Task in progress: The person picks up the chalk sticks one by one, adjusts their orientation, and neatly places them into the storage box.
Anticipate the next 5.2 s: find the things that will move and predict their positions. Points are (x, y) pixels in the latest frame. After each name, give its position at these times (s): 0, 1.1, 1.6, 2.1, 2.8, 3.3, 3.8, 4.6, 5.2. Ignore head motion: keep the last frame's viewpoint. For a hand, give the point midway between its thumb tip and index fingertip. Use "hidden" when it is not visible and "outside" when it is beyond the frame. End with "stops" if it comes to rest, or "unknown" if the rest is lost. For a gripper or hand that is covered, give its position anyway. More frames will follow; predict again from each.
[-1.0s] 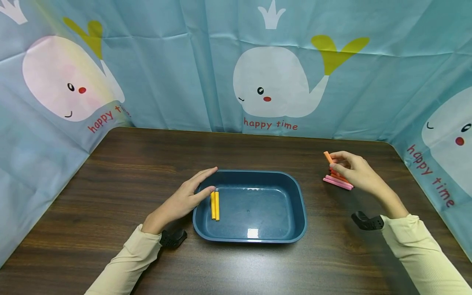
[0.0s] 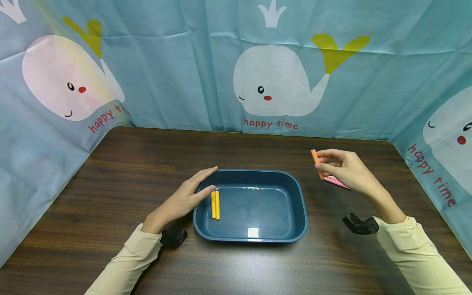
light orange chalk stick: (318, 165) (291, 168) (274, 169) (258, 177) (240, 186) (233, 194) (228, 200) (220, 206) (220, 205)
right hand: (312, 161) (286, 162) (267, 164) (251, 172) (231, 181) (223, 191) (218, 197) (215, 198) (218, 196)

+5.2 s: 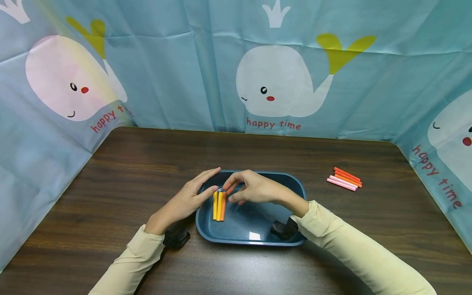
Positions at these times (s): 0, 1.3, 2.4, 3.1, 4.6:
right hand: (221, 197) (263, 176) (310, 176) (330, 176) (342, 182)

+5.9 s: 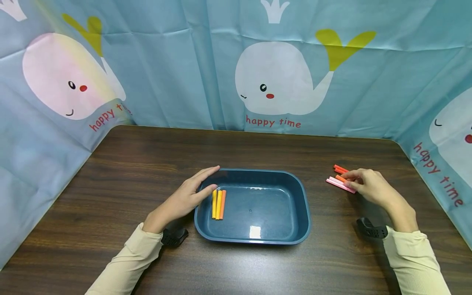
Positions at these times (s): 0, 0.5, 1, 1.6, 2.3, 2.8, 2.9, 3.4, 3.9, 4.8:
dark orange chalk stick: (347, 182) (347, 179) (337, 176) (324, 177) (316, 179) (305, 181) (303, 182) (289, 187) (276, 187) (253, 184)
right hand: (343, 182) (341, 180) (331, 176) (318, 174) (308, 175) (298, 177) (296, 178) (281, 181) (267, 181) (243, 178)

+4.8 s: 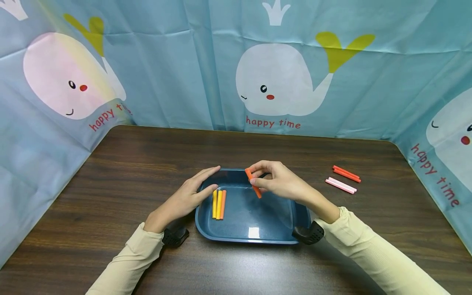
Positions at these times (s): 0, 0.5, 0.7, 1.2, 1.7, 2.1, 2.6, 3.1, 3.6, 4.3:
dark orange chalk stick: (254, 184) (242, 190) (240, 192) (236, 197) (233, 203) (231, 205) (227, 207) stops
right hand: (244, 178) (233, 187) (231, 188) (226, 192) (224, 196) (223, 198) (224, 198) (230, 193) (240, 184) (261, 175)

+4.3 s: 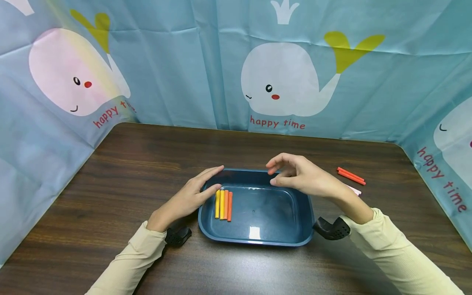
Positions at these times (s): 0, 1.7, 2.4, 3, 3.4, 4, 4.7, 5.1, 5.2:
pink chalk stick: (344, 189) (344, 189) (344, 189) (344, 189) (343, 188) (342, 190) (336, 187) (331, 185) (330, 186)
right hand: (265, 176) (319, 178) (329, 185) (335, 189) (335, 188) (333, 190) (328, 184) (325, 184) (324, 184)

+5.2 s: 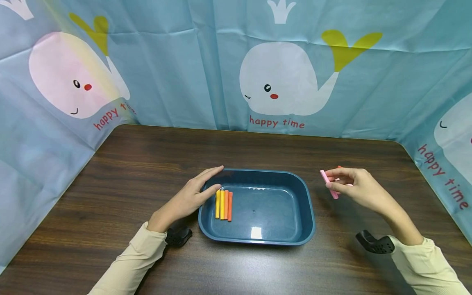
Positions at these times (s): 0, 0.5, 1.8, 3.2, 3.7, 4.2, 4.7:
pink chalk stick: (329, 184) (323, 182) (293, 177) (254, 186) (245, 191) (241, 199) (239, 202)
right hand: (323, 182) (318, 179) (285, 172) (247, 182) (236, 187) (232, 195) (231, 197)

